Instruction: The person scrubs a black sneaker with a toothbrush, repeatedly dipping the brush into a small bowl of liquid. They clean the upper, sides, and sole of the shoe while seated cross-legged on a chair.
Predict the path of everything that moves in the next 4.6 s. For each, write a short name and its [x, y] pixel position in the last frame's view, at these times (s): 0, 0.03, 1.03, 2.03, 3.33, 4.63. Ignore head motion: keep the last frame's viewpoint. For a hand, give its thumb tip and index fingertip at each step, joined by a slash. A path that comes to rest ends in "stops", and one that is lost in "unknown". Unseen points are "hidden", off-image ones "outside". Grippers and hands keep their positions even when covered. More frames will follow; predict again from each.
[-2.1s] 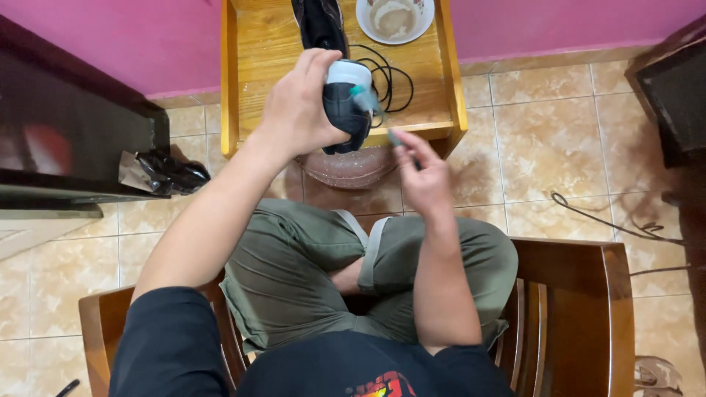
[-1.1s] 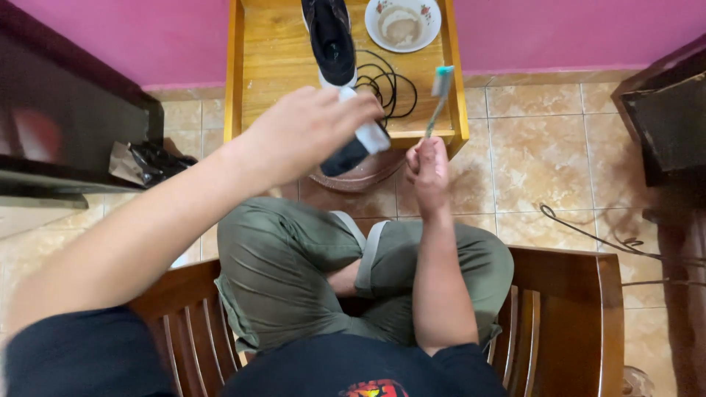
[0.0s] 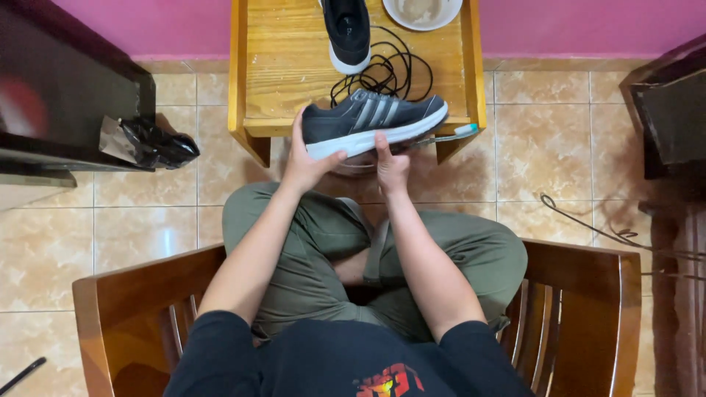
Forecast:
black sneaker with white sole: [373, 122] [371, 124] [345, 113] [342, 106] [342, 108] [346, 115]
teal toothbrush: [439, 138] [437, 138] [422, 128] [447, 29] [468, 18] [361, 137]
left hand: [352, 156]/[304, 104] [351, 151]/[305, 102] [322, 136]/[283, 111] [316, 121]/[281, 101] [318, 126]/[281, 105] [321, 137]/[274, 104]
right hand: [378, 135]/[400, 139] [377, 136]/[397, 139] [399, 134]/[392, 149] [454, 40]/[454, 36] [471, 43]/[474, 36] [378, 165]/[369, 145]

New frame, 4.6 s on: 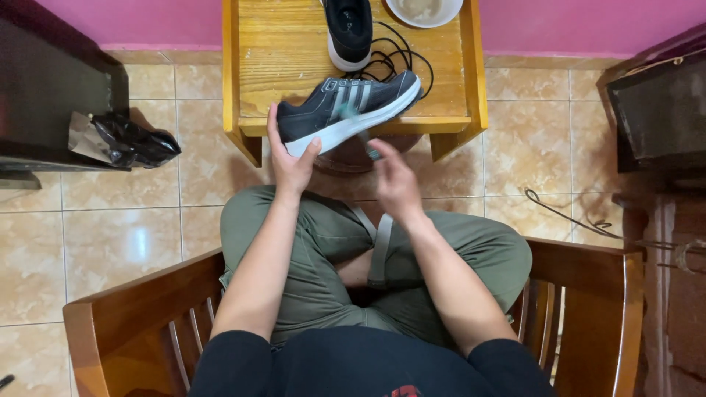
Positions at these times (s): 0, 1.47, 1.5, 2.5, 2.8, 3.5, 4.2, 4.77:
black sneaker with white sole: [347, 111] [364, 122] [365, 120] [367, 127] [366, 126] [361, 121] [358, 117] [350, 113]
teal toothbrush: [362, 135] [388, 127] [375, 132] [414, 129] [420, 128] [423, 137] [445, 116] [438, 104]
left hand: [321, 135]/[270, 99] [338, 154]/[289, 101] [338, 155]/[290, 101] [340, 159]/[294, 106] [340, 156]/[292, 103] [338, 150]/[286, 103] [333, 145]/[282, 100] [321, 137]/[274, 97]
right hand: [380, 164]/[370, 143] [396, 161]/[391, 135] [388, 165]/[382, 140] [421, 160]/[417, 133] [427, 156]/[420, 133] [439, 162]/[432, 137] [453, 138]/[448, 118] [455, 122]/[446, 113]

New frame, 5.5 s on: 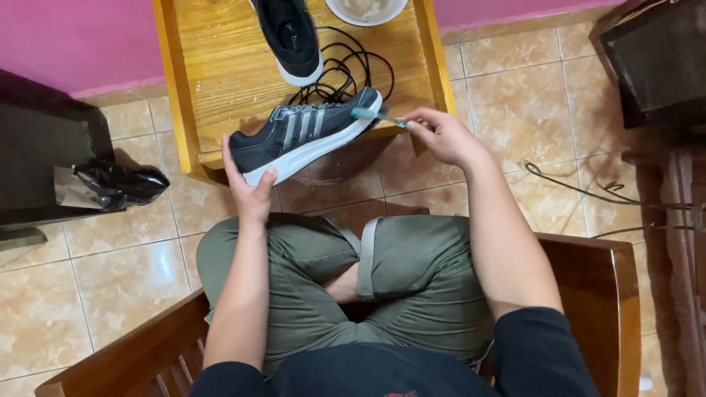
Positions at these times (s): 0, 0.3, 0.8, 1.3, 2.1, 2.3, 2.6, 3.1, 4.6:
teal toothbrush: [389, 119] [396, 118] [412, 109] [411, 101] [400, 100] [399, 101] [397, 108] [339, 148] [316, 164]
left hand: [279, 163]/[223, 130] [279, 163]/[223, 131] [279, 166]/[223, 133] [281, 168]/[223, 134] [281, 168]/[223, 135] [283, 168]/[224, 135] [280, 159]/[227, 132] [301, 178]/[229, 135] [320, 182]/[243, 135]
right hand: [412, 127]/[403, 121] [416, 126]/[410, 118] [431, 118]/[425, 112] [430, 113]/[425, 109] [415, 113]/[410, 108] [414, 114]/[409, 109] [414, 123]/[409, 116] [356, 166]/[349, 153] [339, 179]/[328, 169]

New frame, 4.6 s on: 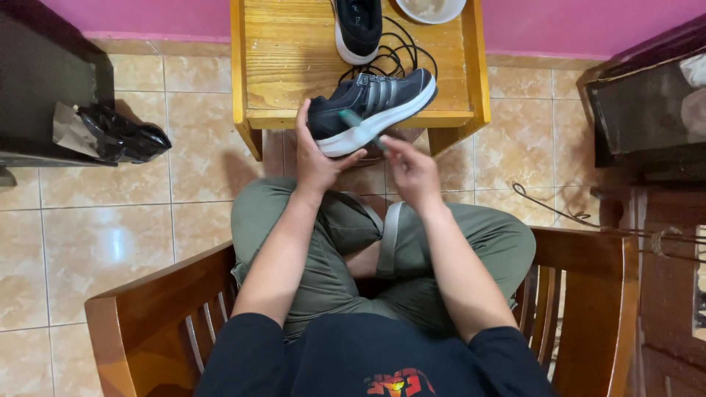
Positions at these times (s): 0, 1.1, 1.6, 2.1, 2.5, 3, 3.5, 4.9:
teal toothbrush: [368, 133] [366, 124] [368, 123] [358, 133] [367, 144] [352, 141] [414, 126] [397, 128]
right hand: [386, 151]/[379, 140] [387, 134]/[383, 124] [388, 129]/[382, 120] [377, 141]/[373, 134] [386, 150]/[381, 144] [372, 151]/[369, 145] [428, 144]/[425, 137] [412, 145]/[409, 139]

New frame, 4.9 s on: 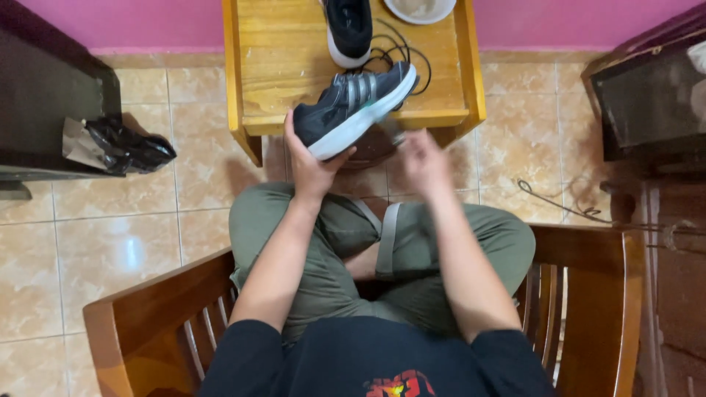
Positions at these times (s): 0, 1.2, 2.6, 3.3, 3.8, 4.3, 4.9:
black sneaker with white sole: [353, 108] [346, 104] [361, 120] stops
teal toothbrush: [389, 128] [426, 82] [418, 105] [368, 142] [412, 128] [404, 117] [377, 136]
left hand: [358, 147]/[288, 106] [344, 139]/[277, 101] [320, 127]/[298, 126] [315, 124]/[298, 127] [317, 125]/[298, 127] [319, 126]/[299, 127] [300, 123]/[299, 128]
right hand: [405, 145]/[402, 139] [437, 104]/[434, 97] [419, 130]/[422, 115] [382, 157]/[378, 143] [410, 149]/[414, 136] [409, 143]/[408, 130] [385, 159]/[383, 144]

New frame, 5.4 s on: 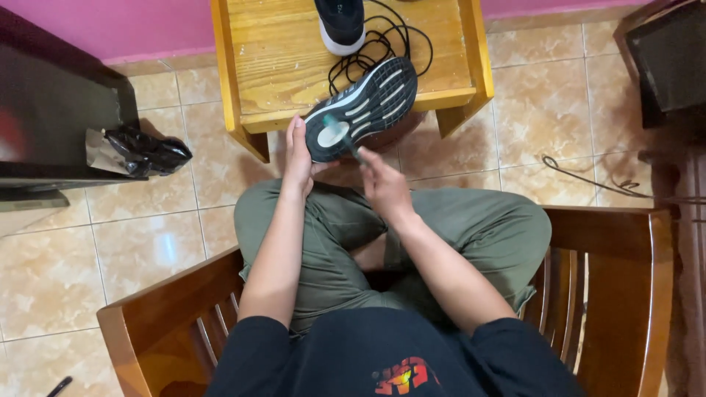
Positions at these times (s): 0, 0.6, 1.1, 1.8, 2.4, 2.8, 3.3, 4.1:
teal toothbrush: [350, 147] [366, 136] [364, 127] [380, 121] [359, 138] [375, 120] [365, 120] [366, 122]
left hand: [297, 118]/[298, 117] [305, 118]/[302, 111] [307, 118]/[303, 110] [312, 117]/[305, 109] [299, 119]/[306, 106] [305, 118]/[309, 104] stops
right hand: [363, 166]/[358, 149] [372, 160]/[374, 142] [374, 129]/[385, 136] [390, 123]/[399, 126] [359, 138]/[366, 139] [373, 122]/[380, 122] [368, 124]/[380, 125] [370, 126]/[376, 130]

